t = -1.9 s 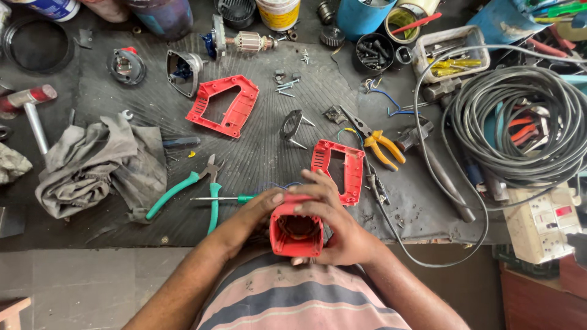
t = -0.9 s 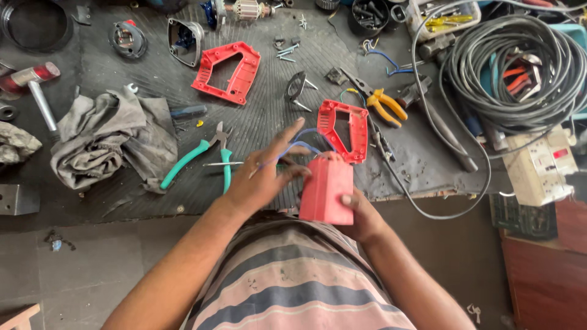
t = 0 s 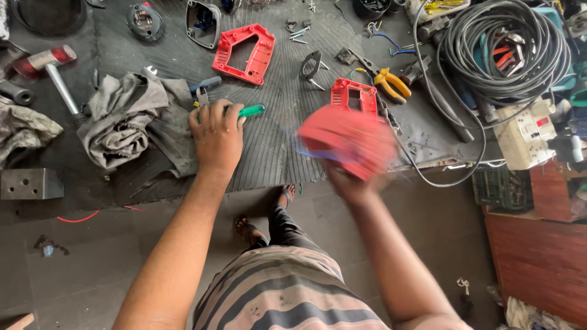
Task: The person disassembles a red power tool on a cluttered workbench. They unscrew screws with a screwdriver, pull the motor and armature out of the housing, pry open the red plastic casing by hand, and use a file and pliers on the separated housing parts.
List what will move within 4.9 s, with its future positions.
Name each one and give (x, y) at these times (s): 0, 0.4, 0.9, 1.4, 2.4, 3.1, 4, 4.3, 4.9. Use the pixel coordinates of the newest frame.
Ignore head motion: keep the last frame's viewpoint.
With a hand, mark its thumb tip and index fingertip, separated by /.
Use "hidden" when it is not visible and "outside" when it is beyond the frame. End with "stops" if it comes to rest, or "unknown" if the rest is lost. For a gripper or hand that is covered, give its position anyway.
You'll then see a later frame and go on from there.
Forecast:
red motor housing: (347, 141) (314, 142) (533, 160) (313, 141) (320, 138) (324, 158) (322, 148) (324, 149) (319, 153)
copper-wound stator with blue wires: hidden hidden hidden hidden (342, 150) (329, 159) (326, 149) (332, 148) (324, 154)
grey cloth rag: (133, 119) (133, 119) (133, 119) (133, 119) (133, 119) (133, 119) (133, 119) (134, 104) outside
teal-handled cutting pliers: (203, 99) (204, 99) (202, 100) (201, 98) (204, 97) (202, 100) (208, 126) stops
left hand: (248, 110)/(245, 93) (249, 109)/(245, 92) (246, 109)/(242, 94) (244, 107)/(239, 93) (247, 109)/(244, 92) (248, 112)/(245, 96) (141, 118)/(96, 96) (106, 100)/(100, 75) (107, 118)/(62, 112)
right hand: (330, 152)/(349, 128) (294, 152)/(325, 124) (447, 162)/(498, 139) (291, 148)/(322, 125) (321, 163)/(360, 129) (328, 178)/(332, 165) (323, 170)/(322, 153) (324, 169)/(328, 154) (312, 173)/(320, 160)

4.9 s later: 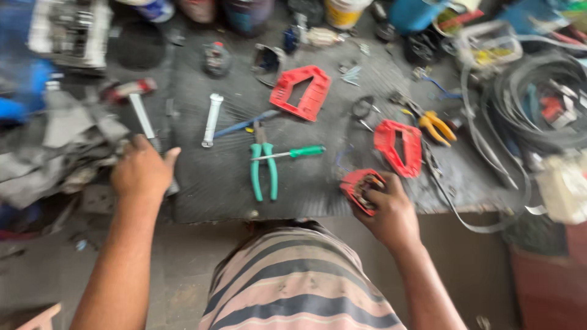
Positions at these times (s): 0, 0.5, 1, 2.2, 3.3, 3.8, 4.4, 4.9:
red motor housing: (363, 190) (354, 192) (364, 155) (332, 191) (368, 192) (353, 194) (345, 189) (347, 189)
copper-wound stator with blue wires: (368, 192) (356, 196) (366, 166) hidden (398, 180) (381, 186) (374, 179) (372, 177)
grey cloth rag: (64, 147) (76, 143) (86, 140) stops
red-headed mallet: (139, 110) (135, 189) (304, 264) (176, 160) stops
left hand: (176, 143)/(139, 136) (190, 221)/(192, 208) (294, 239)/(290, 232) (269, 213)/(250, 171) (367, 216)/(350, 180) (357, 216)/(338, 175) (242, 164)/(221, 152) (346, 216)/(338, 165)
right hand: (355, 208)/(363, 197) (350, 213)/(359, 204) (364, 177)/(373, 177) (369, 191)/(344, 186) (413, 187)/(376, 178) (380, 205)/(359, 196) (375, 204)/(355, 189) (379, 196)/(358, 186)

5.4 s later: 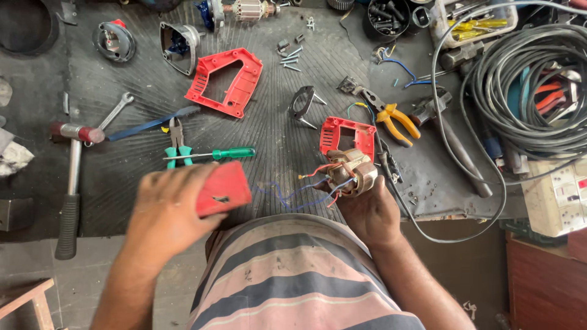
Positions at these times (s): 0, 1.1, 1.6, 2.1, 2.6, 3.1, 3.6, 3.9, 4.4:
red motor housing: (220, 189) (248, 216) (267, 226) (349, 190) (341, 235) (331, 217) (338, 222) (330, 225) (343, 214)
copper-wound stator with blue wires: (351, 172) (295, 159) (288, 156) stops
blue toothbrush: (152, 124) (152, 124) (152, 124) (152, 124) (147, 103) (273, 226) (296, 249) (293, 240) (313, 244)
left hand: (223, 217)/(213, 160) (243, 234)/(223, 179) (255, 246)/(240, 191) (212, 177)/(212, 163) (130, 115)/(129, 110) (217, 276)/(237, 241) (253, 300)/(258, 284) (260, 300)/(266, 283) (281, 308)/(287, 291)
right hand: (383, 178)/(345, 154) (293, 183)/(297, 173) (305, 195)/(309, 176) (354, 216)/(329, 163) (319, 252)/(358, 206) (303, 222)/(355, 198) (308, 229)/(363, 211) (322, 221)/(356, 218) (325, 220)/(369, 204)

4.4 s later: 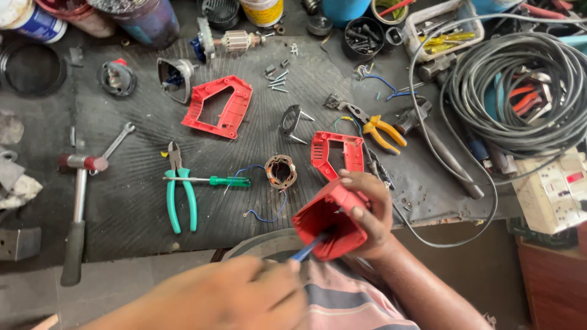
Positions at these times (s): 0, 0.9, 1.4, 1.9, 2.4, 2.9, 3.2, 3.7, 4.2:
red motor housing: (332, 220) (346, 179) (343, 176) (341, 179) (340, 183) (355, 184) (360, 191) (281, 267) outside
blue toothbrush: (305, 251) (303, 200) (315, 227) (318, 235) (315, 229) (275, 184) (252, 159) (246, 189) (254, 269)
left hand: (276, 313)/(281, 297) (265, 242)/(279, 208) (274, 243)/(295, 229) (276, 247)/(296, 236) (271, 240)/(288, 229) (280, 244)/(304, 235) (265, 197)/(266, 179) (274, 226)/(300, 214) (238, 276)/(247, 268)
right hand: (317, 229)/(354, 208) (376, 160)/(336, 159) (371, 158)/(327, 156) (365, 158)/(320, 160) (364, 161)/(321, 163) (386, 165)/(337, 161) (399, 186)/(358, 166) (277, 315)/(291, 245) outside/(291, 292)

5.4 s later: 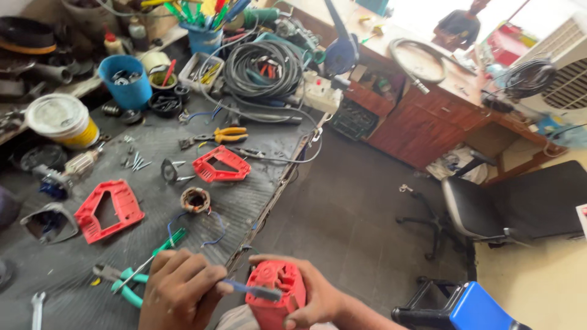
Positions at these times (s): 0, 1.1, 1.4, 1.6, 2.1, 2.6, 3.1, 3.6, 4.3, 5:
red motor housing: (276, 291) (285, 295) (282, 298) (285, 297) (290, 279) (299, 268) (312, 272) (360, 267) (383, 284) (341, 295)
blue toothbrush: (240, 287) (252, 305) (249, 292) (249, 297) (264, 297) (265, 294) (287, 293) (310, 265) (355, 264) (305, 263)
left hand: (234, 286)/(222, 275) (242, 289)/(234, 282) (243, 293)/(233, 283) (240, 293)/(232, 283) (250, 292)/(238, 279) (252, 287)/(241, 273) (273, 285)/(264, 272) (302, 261)/(293, 254) (338, 249)/(335, 241) (298, 263)/(297, 247)
right hand: (288, 327)/(254, 263) (286, 323)/(265, 272) outside/(266, 269) outside/(268, 267) (283, 315)/(285, 243) (288, 300)/(299, 233) (295, 304)/(317, 240) (343, 294)/(360, 241) (395, 315)/(362, 252) (361, 319)/(332, 282)

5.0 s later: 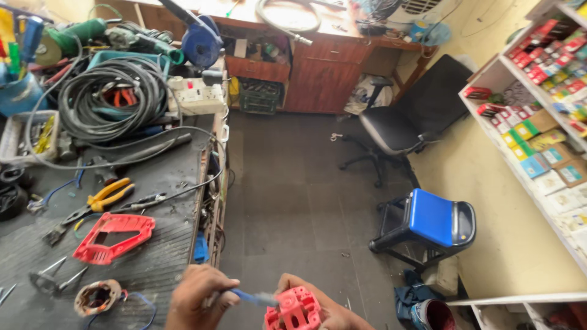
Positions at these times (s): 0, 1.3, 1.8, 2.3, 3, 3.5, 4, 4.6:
red motor housing: (293, 311) (286, 267) (286, 264) (288, 265) (284, 274) (284, 276) (289, 277) (294, 277)
blue toothbrush: (248, 297) (266, 283) (270, 276) (226, 249) (254, 261) hidden hidden (263, 288)
left hand: (241, 302)/(232, 286) (245, 296)/(248, 283) (223, 317)/(252, 279) (203, 301)/(230, 265) (221, 286)/(236, 259) unknown
right hand: (316, 328)/(284, 298) (269, 292)/(291, 241) (267, 291)/(288, 242) (277, 279)/(293, 242) (276, 287)/(290, 250) (286, 277)/(287, 255) (285, 282)/(291, 253) (286, 308)/(292, 255)

